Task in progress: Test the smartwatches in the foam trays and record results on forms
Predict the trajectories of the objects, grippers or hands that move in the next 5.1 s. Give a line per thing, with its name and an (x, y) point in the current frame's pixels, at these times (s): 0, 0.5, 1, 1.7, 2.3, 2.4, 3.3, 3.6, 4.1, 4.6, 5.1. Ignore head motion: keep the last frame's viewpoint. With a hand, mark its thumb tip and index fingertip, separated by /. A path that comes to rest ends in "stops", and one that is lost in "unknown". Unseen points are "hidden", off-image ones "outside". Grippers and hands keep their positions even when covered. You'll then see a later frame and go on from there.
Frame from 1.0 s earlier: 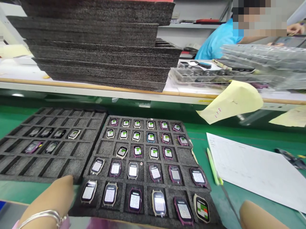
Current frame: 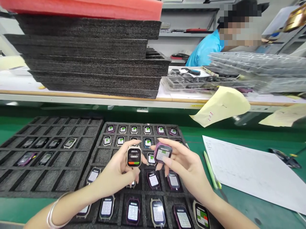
beige smartwatch: (134, 156) (131, 158) (128, 155) (125, 156) (126, 155) (126, 155) (102, 153) stops
purple smartwatch: (163, 153) (163, 156) (159, 153) (159, 157) (156, 158) (157, 158) (180, 158) stops
purple smartwatch: (153, 180) (153, 180) (153, 180) (153, 180) (153, 180) (153, 180) (153, 180) (153, 180) (153, 180) (153, 180) (152, 167)
left hand: (143, 168)/(140, 142) (138, 157)/(141, 144) (140, 165)/(138, 138) (136, 154)/(136, 146) (138, 159)/(136, 141) (138, 161)/(137, 141) (104, 158)/(107, 148) (104, 161)/(108, 150) (117, 161)/(120, 147) (118, 161)/(117, 157) (128, 185)/(130, 174)
right hand: (162, 155)/(159, 139) (163, 153)/(158, 143) (158, 158)/(154, 139) (161, 155)/(154, 143) (157, 166)/(153, 143) (158, 166)/(154, 143) (181, 162)/(178, 151) (177, 171)/(169, 162) (159, 183)/(149, 172) (157, 184)/(147, 172) (152, 178)/(147, 158)

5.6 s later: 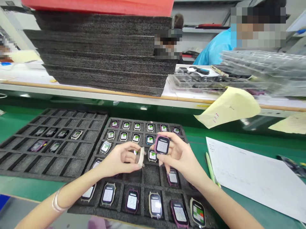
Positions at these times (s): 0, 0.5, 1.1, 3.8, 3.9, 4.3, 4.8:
beige smartwatch: (141, 156) (144, 144) (143, 146) hidden (119, 157) (139, 151) (138, 152)
purple smartwatch: (162, 145) (173, 145) (171, 150) (183, 154) (174, 152) (166, 149) (166, 154)
left hand: (141, 168)/(141, 152) (144, 154)/(151, 137) (148, 143)/(151, 139) unknown
right hand: (158, 155)/(159, 135) (173, 140)/(169, 133) (176, 144)/(168, 137) (186, 169)/(184, 138) (171, 157)/(171, 135) (167, 151)/(164, 136) (166, 154)/(163, 141)

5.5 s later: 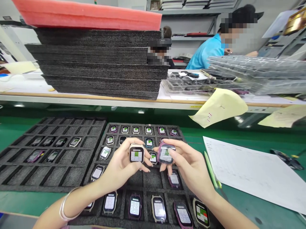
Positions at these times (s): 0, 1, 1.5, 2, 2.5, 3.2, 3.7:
beige smartwatch: (136, 155) (132, 159) (131, 174) stops
purple smartwatch: (166, 153) (154, 163) (153, 177) stops
purple smartwatch: hidden hidden hidden (115, 174) (141, 151) (141, 152) (138, 156)
purple smartwatch: (174, 179) (174, 179) (174, 179) (171, 177) (165, 147) (159, 154) (160, 154)
left hand: (145, 160)/(144, 145) (143, 170)/(140, 151) (128, 182)/(134, 169) (115, 178)/(116, 171) (144, 162)/(144, 147) (140, 154)/(147, 151) (140, 156)/(145, 147)
right hand: (168, 150)/(163, 140) (154, 173)/(149, 151) (171, 179)/(160, 171) (172, 182)/(168, 172) (160, 157)/(159, 139) (153, 163)/(152, 143) (160, 149)/(154, 141)

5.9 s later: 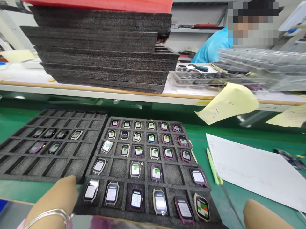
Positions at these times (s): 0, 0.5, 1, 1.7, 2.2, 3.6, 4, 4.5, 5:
purple smartwatch: hidden hidden (115, 144) (141, 150) (139, 149) (133, 147) (134, 147) (131, 150) (120, 162)
purple smartwatch: hidden hidden (167, 141) (167, 145) (164, 146) (163, 153) (162, 153) (165, 156) (163, 167)

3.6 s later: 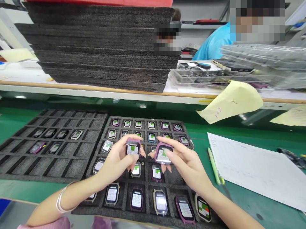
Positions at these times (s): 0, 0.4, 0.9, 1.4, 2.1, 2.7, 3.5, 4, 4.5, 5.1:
purple smartwatch: (133, 148) (133, 148) (131, 151) (120, 162) (121, 169) stops
purple smartwatch: (164, 154) (162, 154) (165, 157) (163, 167) (166, 171) (173, 175) (174, 178) stops
beige smartwatch: (125, 134) (125, 134) (125, 134) (125, 134) (125, 134) (124, 134) (183, 189) (240, 169) (236, 169) (230, 169)
beige smartwatch: (99, 165) (99, 165) (99, 165) (99, 165) (99, 165) (99, 165) (99, 165) (99, 165) (110, 161) (130, 153)
left hand: (141, 152)/(141, 140) (141, 147)/(142, 140) (140, 157)/(139, 138) (123, 169)/(126, 153) (119, 173)/(126, 162) (123, 138)/(124, 132) (173, 197)/(174, 164) (95, 170)/(101, 163) unknown
right hand: (165, 150)/(157, 138) (162, 162)/(156, 137) (164, 168)/(160, 139) (169, 171)/(163, 160) (168, 180)/(164, 162) (179, 182)/(168, 163) (181, 184)/(159, 155) (228, 168)/(228, 155) (214, 171)/(212, 167) (193, 176)/(189, 161)

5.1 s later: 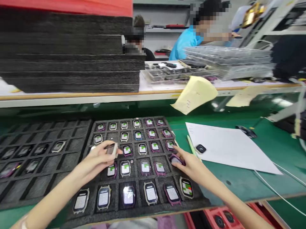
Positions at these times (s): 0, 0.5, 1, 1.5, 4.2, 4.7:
beige smartwatch: (112, 151) (116, 142) (112, 137) (114, 140) hidden hidden
purple smartwatch: (176, 160) (141, 144) (134, 141) (136, 141) hidden hidden
left hand: (115, 156)/(116, 144) (120, 150)/(123, 133) (114, 142)/(118, 130) (118, 140)/(118, 133) unknown
right hand: (174, 161)/(170, 149) (139, 141)/(140, 139) (135, 146)/(130, 132) (137, 139)/(133, 133) unknown

